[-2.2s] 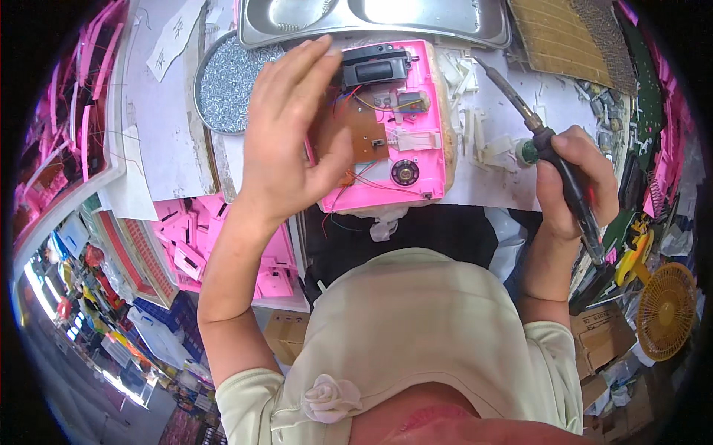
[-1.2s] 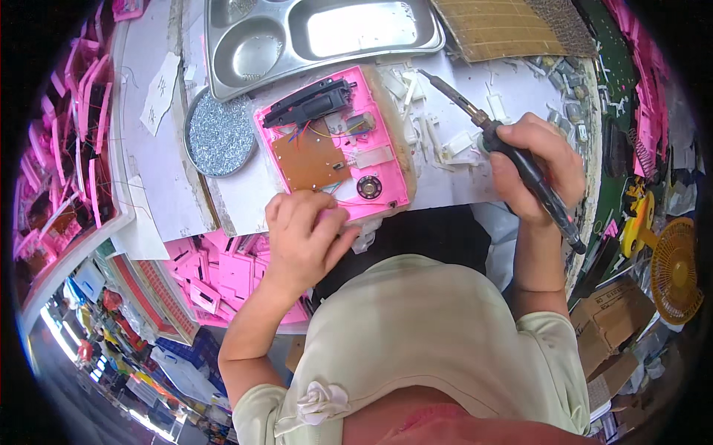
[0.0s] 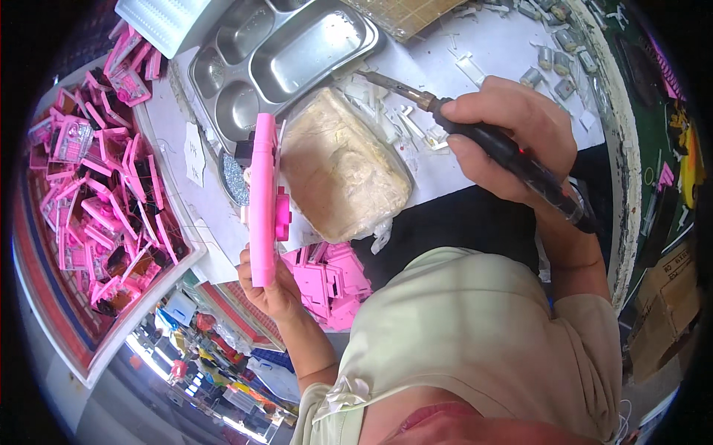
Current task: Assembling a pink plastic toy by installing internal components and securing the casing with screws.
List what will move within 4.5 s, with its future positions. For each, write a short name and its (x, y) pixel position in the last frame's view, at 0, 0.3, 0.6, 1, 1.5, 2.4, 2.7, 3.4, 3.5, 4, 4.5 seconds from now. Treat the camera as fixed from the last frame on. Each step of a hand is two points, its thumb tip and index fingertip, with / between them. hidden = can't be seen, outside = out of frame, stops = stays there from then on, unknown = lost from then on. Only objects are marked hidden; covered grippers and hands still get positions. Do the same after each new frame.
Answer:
pink plastic toy casing with circuit board: (264, 198) (305, 191) (329, 181) (325, 173) (321, 186) (321, 187) (324, 184) (327, 180) (330, 183) (287, 233) (179, 310)
black soldering iron: (479, 136) (600, 176) (693, 283) hidden hidden hidden hidden hidden hidden hidden hidden
small silver motor: (341, 147) (341, 147) (341, 147) (341, 147) (341, 147) (341, 147) (344, 158) (325, 168) (325, 168) hidden hidden
left hand: (265, 273)/(264, 266) (296, 261)/(294, 260) (332, 233)/(329, 231) (342, 229)/(334, 229) (378, 242)/(360, 232) (377, 242)/(364, 234) (373, 243)/(365, 234) (374, 240)/(370, 235) (370, 244)/(368, 240) (309, 285)/(296, 288) (209, 274)/(141, 271)
right hand: (452, 135)/(449, 104) (542, 152)/(567, 125) (689, 240)/(699, 238) unknown

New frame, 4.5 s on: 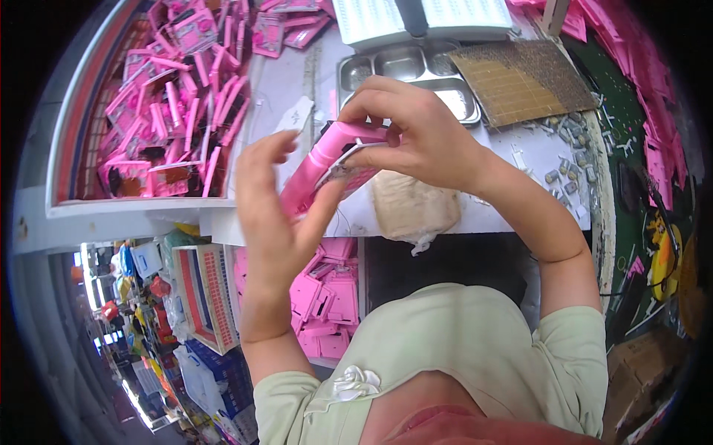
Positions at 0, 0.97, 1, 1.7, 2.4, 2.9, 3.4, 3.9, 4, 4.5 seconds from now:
pink plastic toy casing with circuit board: (332, 165) (357, 180) (357, 180) (359, 171) (378, 242) (381, 235) (368, 214) (364, 190) (367, 183) (370, 174)
left hand: (328, 180)/(291, 134) (391, 190)/(354, 163) (392, 191)/(355, 163) (398, 182)/(362, 163) (398, 268)/(372, 233) (399, 255)/(377, 219) (382, 231)/(371, 197) (374, 194)/(366, 174) (377, 190)/(368, 171) (378, 182)/(366, 167)
right hand: (354, 156)/(349, 120) (403, 183)/(395, 152) (405, 184)/(397, 152) (410, 168)/(401, 138) (398, 265)/(391, 236) (413, 255)/(398, 230) (408, 230)/(391, 192) (402, 188)/(397, 177) (405, 187)/(400, 176) (412, 178)/(406, 164)

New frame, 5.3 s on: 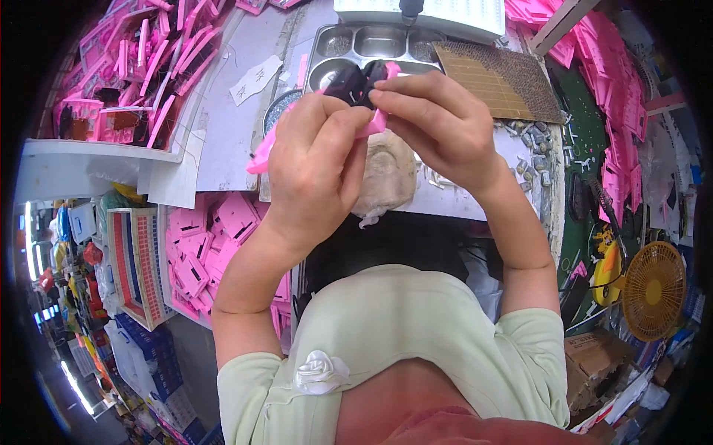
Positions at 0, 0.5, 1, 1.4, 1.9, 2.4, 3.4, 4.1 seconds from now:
pink plastic toy casing with circuit board: (334, 115) (369, 162) (404, 157) (392, 160) (370, 156) stops
small round black speaker: hidden (291, 146) (291, 146) (291, 146) (278, 134) (276, 116) (383, 179) (382, 179)
left hand: (361, 139)/(367, 118) (417, 196)/(420, 178) (395, 233)/(407, 200) (291, 162)/(282, 147) (276, 140)/(274, 134) (275, 123)/(277, 118) (359, 203)/(364, 187) (358, 206)/(364, 189)
right hand: (384, 124)/(379, 101) (420, 148)/(414, 120) (455, 147)/(445, 118) (423, 114)/(402, 108) (400, 104)/(386, 100) (286, 113)/(282, 107) (400, 192)/(395, 175) (394, 194)/(388, 175)

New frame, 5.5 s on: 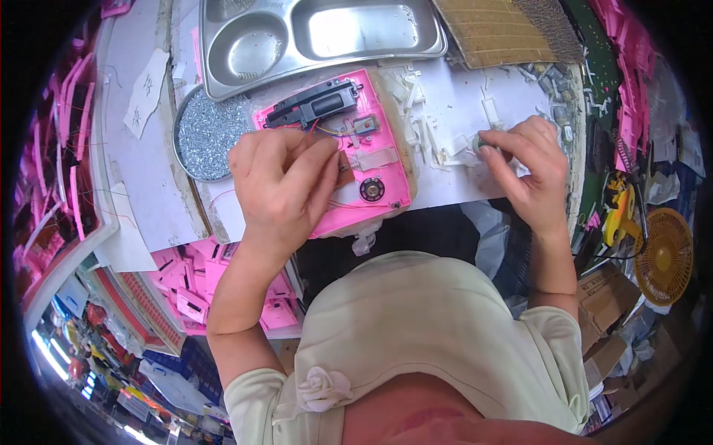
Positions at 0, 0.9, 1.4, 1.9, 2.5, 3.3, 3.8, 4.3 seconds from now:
black soldering iron: (627, 178) (627, 178) (627, 178) (637, 209) (640, 221) (464, 200) (448, 196) (438, 190)
left hand: (328, 160)/(330, 146) (299, 179)/(291, 172) (304, 144)/(292, 131) (355, 166)/(357, 154) (351, 152)/(343, 153) (355, 183)/(355, 176) stops
right hand: (486, 151)/(489, 140) (449, 146)/(452, 136) (451, 150)/(452, 138) (565, 171)/(571, 157) (645, 240)/(645, 227) (459, 210)/(461, 193) (446, 208)/(446, 190) (441, 204)/(440, 185)

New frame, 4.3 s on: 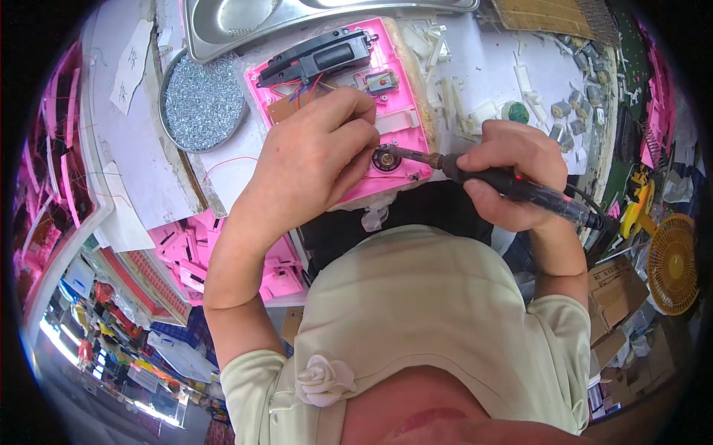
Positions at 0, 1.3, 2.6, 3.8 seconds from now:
black soldering iron: (485, 176) (494, 180) (510, 176) (665, 194)
left hand: (366, 152)/(366, 139) (366, 150)/(366, 139) (369, 158)/(372, 147) (350, 145)/(363, 132)
right hand: (466, 180)/(467, 159) (464, 179)/(462, 158) (469, 176)/(473, 161) (661, 180)/(658, 174)

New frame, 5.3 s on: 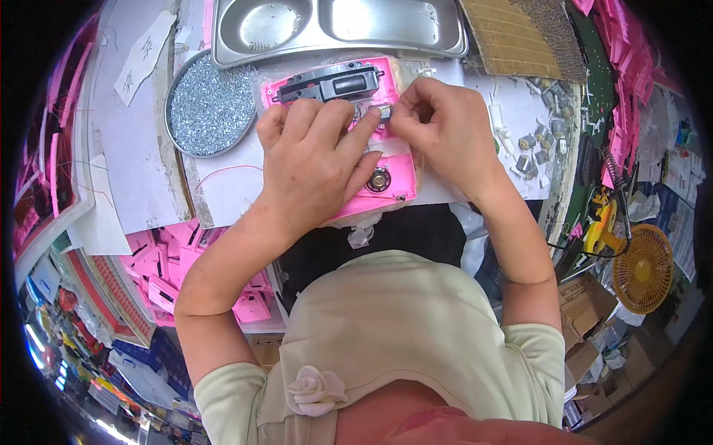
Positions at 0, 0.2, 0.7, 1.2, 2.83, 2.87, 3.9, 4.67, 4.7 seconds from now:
left hand: (368, 154)/(377, 114) (372, 153)/(380, 116) (371, 152)/(375, 116) (371, 104)/(368, 87) (354, 179)/(368, 160) (353, 179)/(368, 160) (305, 130)/(296, 111) (313, 225)/(294, 207) (312, 224)/(298, 213)
right hand: (390, 113)/(408, 114) (391, 121)/(407, 113) (400, 113)/(408, 111) (386, 108)/(402, 109) (382, 187)/(394, 178) (381, 187)/(394, 179) (589, 43)/(588, 39) unknown

